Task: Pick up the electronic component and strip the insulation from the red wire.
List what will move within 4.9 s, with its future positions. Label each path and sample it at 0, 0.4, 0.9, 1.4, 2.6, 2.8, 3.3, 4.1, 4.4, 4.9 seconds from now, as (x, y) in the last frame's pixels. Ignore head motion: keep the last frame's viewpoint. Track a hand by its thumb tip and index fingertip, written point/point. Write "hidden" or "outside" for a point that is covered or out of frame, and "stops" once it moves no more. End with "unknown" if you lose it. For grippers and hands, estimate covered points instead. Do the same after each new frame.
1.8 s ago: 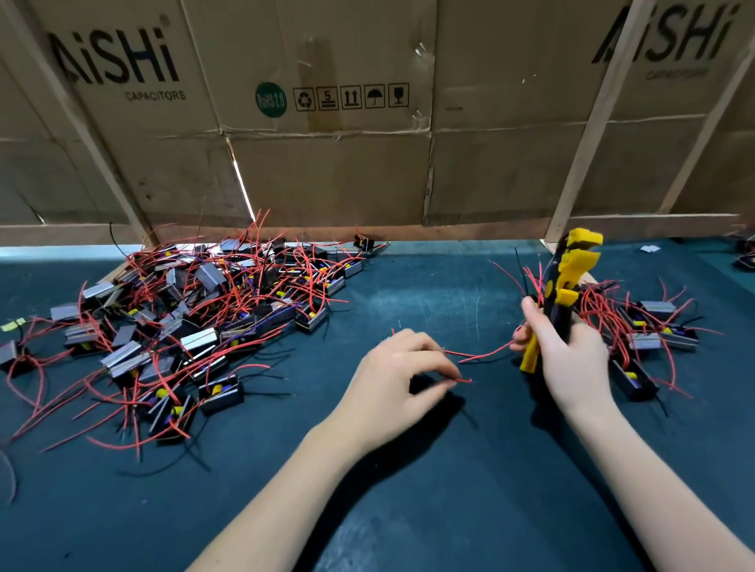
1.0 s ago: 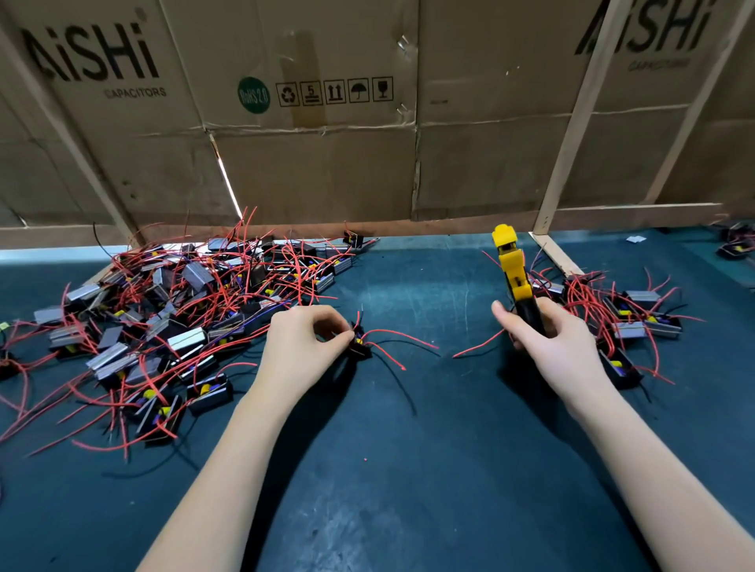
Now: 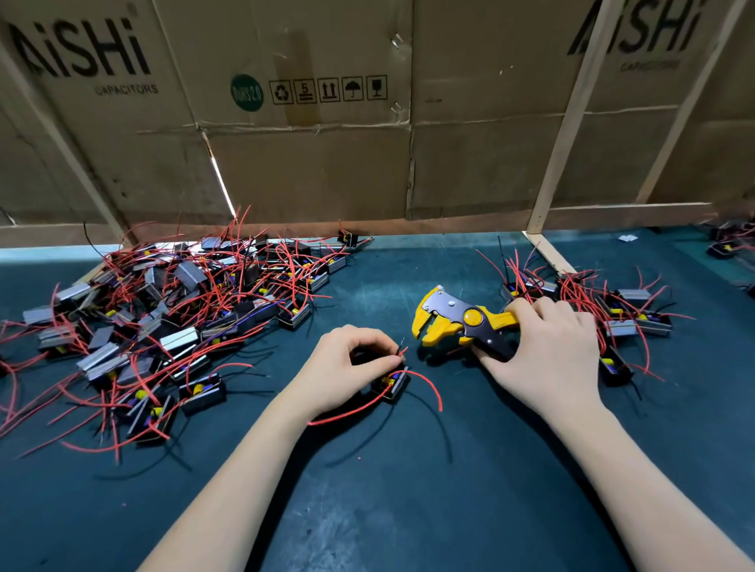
yellow and black wire stripper: (466, 323) (453, 326) (466, 323) (455, 327) (465, 314) (453, 318) (445, 322) (469, 305) (511, 283) (561, 265)
black component with red wires: (393, 384) (391, 377) (396, 371) (393, 372) (393, 372) (391, 373) (392, 373) (405, 345) (443, 309) (508, 292)
left hand: (396, 360)/(398, 360) (392, 351)/(395, 351) (389, 359)/(393, 352) (388, 355)/(394, 354) (393, 353)/(397, 352) (392, 353)/(396, 352) (393, 352)/(396, 350) (395, 351)/(390, 347) (418, 373)/(432, 347) (308, 331)/(298, 309)
right hand: (477, 346)/(518, 327) (464, 357)/(503, 334) (479, 355)/(517, 330) (480, 365)/(511, 336) (474, 339)/(517, 321) (465, 339)/(506, 322) (460, 343)/(499, 328) (475, 322)/(518, 304) (503, 305)/(546, 294) (539, 287)/(575, 304)

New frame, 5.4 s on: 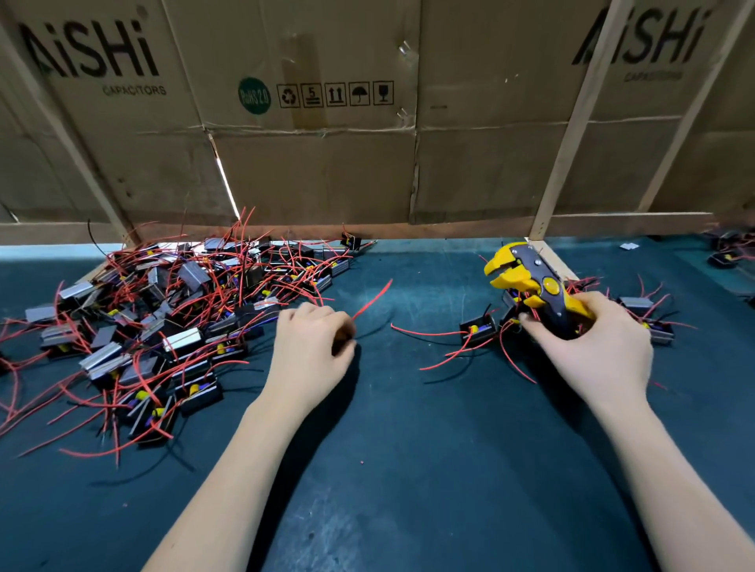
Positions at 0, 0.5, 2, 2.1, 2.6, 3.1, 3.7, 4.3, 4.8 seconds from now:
yellow and black wire stripper: (540, 287) (484, 307) (478, 310) (483, 309) (480, 313) (464, 321) (458, 329) (472, 322) (457, 332)
black component with red wires: (341, 341) (362, 351) (358, 371) (357, 368) (375, 387) (372, 390) (368, 394) stops
left hand: (350, 343)/(348, 336) (376, 354)/(376, 344) (381, 335)/(380, 320) (382, 337)/(384, 333) (404, 342)/(405, 350) (404, 350)/(405, 359) stops
right hand: (524, 311)/(556, 312) (469, 311)/(450, 349) (460, 336)/(502, 369) (470, 330)/(511, 363) (477, 336)/(514, 333) (476, 346)/(516, 329) (476, 362)/(512, 356) (481, 345)/(526, 327) (472, 357)/(508, 345)

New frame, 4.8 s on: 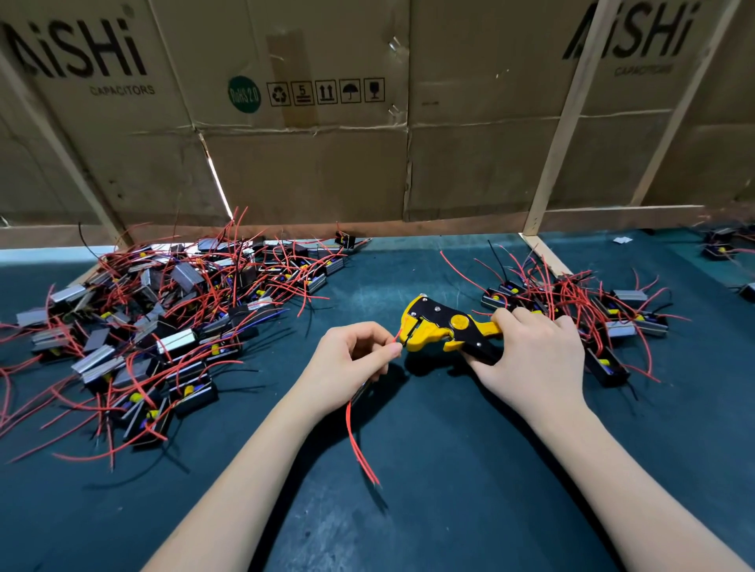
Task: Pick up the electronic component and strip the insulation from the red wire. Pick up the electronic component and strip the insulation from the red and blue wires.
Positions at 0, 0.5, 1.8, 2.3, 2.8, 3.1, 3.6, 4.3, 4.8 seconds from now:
yellow and black wire stripper: (452, 328) (450, 327) (519, 279) (512, 295) (539, 287) (512, 296) (502, 301) stops
black component with red wires: (360, 392) (361, 389) (460, 321) (460, 317) (464, 309) stops
black component with red and blue wires: hidden hidden hidden hidden (359, 324) (366, 338) (371, 330) stops
black component with red wires: hidden hidden hidden hidden hidden (371, 379) (356, 388) (324, 368) (307, 365)
left hand: (397, 348)/(396, 357) (397, 350)/(393, 361) (302, 305)/(304, 287) (251, 324)/(252, 319) (347, 296)/(349, 286) (382, 354)/(398, 337) (352, 311)/(376, 313) (304, 357)/(317, 349) (292, 293)/(303, 250)
right hand: (467, 353)/(502, 341) (466, 354)/(503, 336) (506, 304)/(536, 302) (500, 297)/(471, 328) (512, 295)/(492, 322) (493, 308)/(476, 336) (483, 315)/(466, 342) stops

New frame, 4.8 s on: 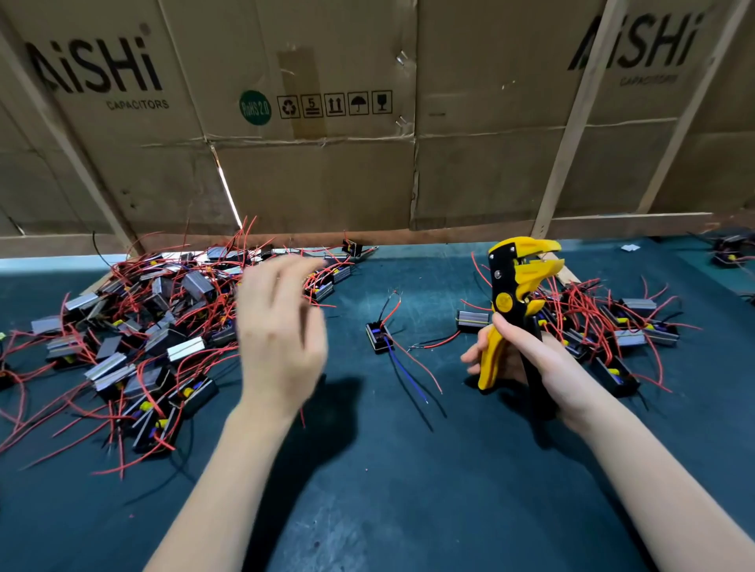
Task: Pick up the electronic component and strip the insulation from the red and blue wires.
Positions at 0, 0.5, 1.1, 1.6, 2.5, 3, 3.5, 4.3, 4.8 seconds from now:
yellow and black wire stripper: (512, 309) (506, 300) (525, 297) (490, 321) (456, 335) (467, 331) (460, 336) (454, 343) (502, 306)
black component with red and blue wires: (379, 336) (383, 360) (377, 376) (389, 384) (391, 396) (396, 397) (398, 400) (385, 406) (456, 388)
black component with red wires: (316, 374) (300, 372) stops
left hand: (301, 302)/(312, 260) (385, 331)/(377, 352) (398, 356)/(403, 352) (399, 350)/(397, 355) (403, 356)/(402, 365) (411, 355)/(412, 366) (417, 360)/(428, 372) (411, 368)/(416, 391) (421, 370)/(433, 344)
right hand: (492, 319)/(476, 348) (499, 295)/(489, 313) (492, 313)/(490, 324) (495, 348)/(538, 326) (473, 368)/(508, 353) (471, 353)/(510, 342) (467, 358)/(502, 336) (473, 372)/(510, 366) (500, 330)/(540, 316)

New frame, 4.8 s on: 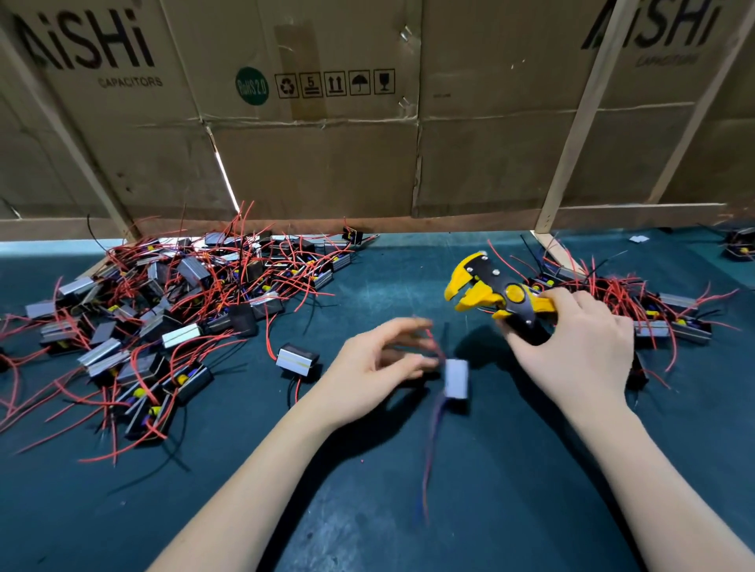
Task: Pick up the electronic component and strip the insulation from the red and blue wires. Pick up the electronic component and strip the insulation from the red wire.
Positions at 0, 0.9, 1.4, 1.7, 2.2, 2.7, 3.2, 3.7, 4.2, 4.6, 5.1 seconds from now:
yellow and black wire stripper: (505, 297) (499, 304) (493, 306) (500, 305) (488, 316) (462, 319) (459, 316) (456, 318) (490, 310) (471, 315) (464, 317)
black component with red and blue wires: (455, 380) hidden hidden hidden hidden (601, 379) stops
black component with red wires: (297, 361) (368, 371) (374, 362) (366, 357) (364, 361) (386, 364) stops
left hand: (421, 361)/(433, 334) (373, 360)/(361, 348) (374, 338)/(337, 369) (351, 317)/(341, 332) (385, 344)/(396, 338) (408, 338)/(397, 348) (406, 336)/(397, 346) (407, 339)/(398, 348) (405, 350)/(406, 349) (402, 341)/(401, 345) (406, 340)/(405, 344)
right hand: (503, 321)/(545, 308) (471, 327)/(497, 351) (480, 327)/(513, 341) (487, 326)/(524, 346) (479, 339)/(519, 350) (461, 341)/(506, 334) (461, 337)/(505, 329) (469, 348)/(508, 351) (487, 331)/(532, 327) (474, 338)/(515, 325) (466, 341)/(506, 326)

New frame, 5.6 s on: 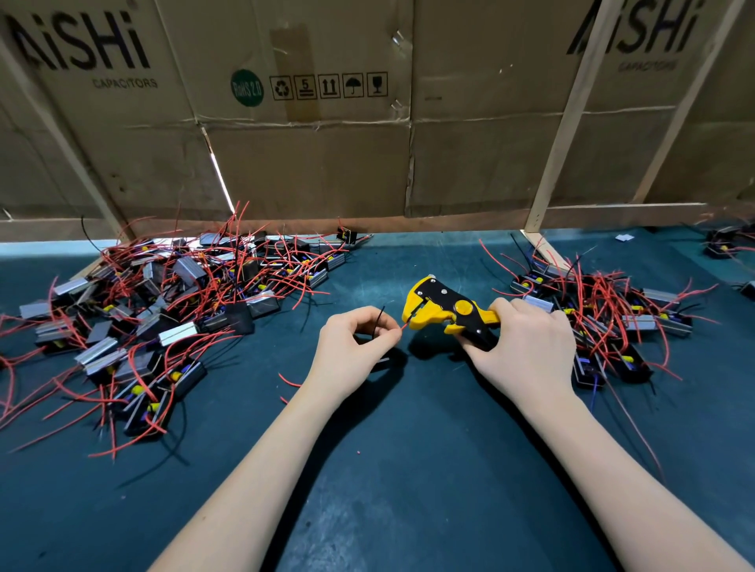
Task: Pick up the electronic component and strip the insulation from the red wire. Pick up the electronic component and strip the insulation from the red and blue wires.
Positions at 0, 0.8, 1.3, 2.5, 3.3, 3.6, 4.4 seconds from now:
yellow and black wire stripper: (455, 313) (502, 292) (518, 286) (502, 293) (498, 293) (496, 287) (460, 307)
black component with red wires: (376, 360) (398, 357) hidden hidden hidden hidden hidden
black component with red and blue wires: hidden hidden hidden (340, 303) (382, 350) (397, 388) (360, 397)
left hand: (395, 334)/(394, 340) (398, 332)/(387, 323) (264, 302)/(246, 275) (326, 330)/(324, 298) (362, 331)/(370, 316) (390, 321)/(406, 324) (392, 327)/(396, 356)
right hand: (459, 336)/(496, 328) (491, 310)/(526, 312) (495, 290)/(473, 324) (468, 329)/(470, 332) (475, 321)/(468, 337) (472, 312)/(500, 324) (465, 331)/(513, 312)

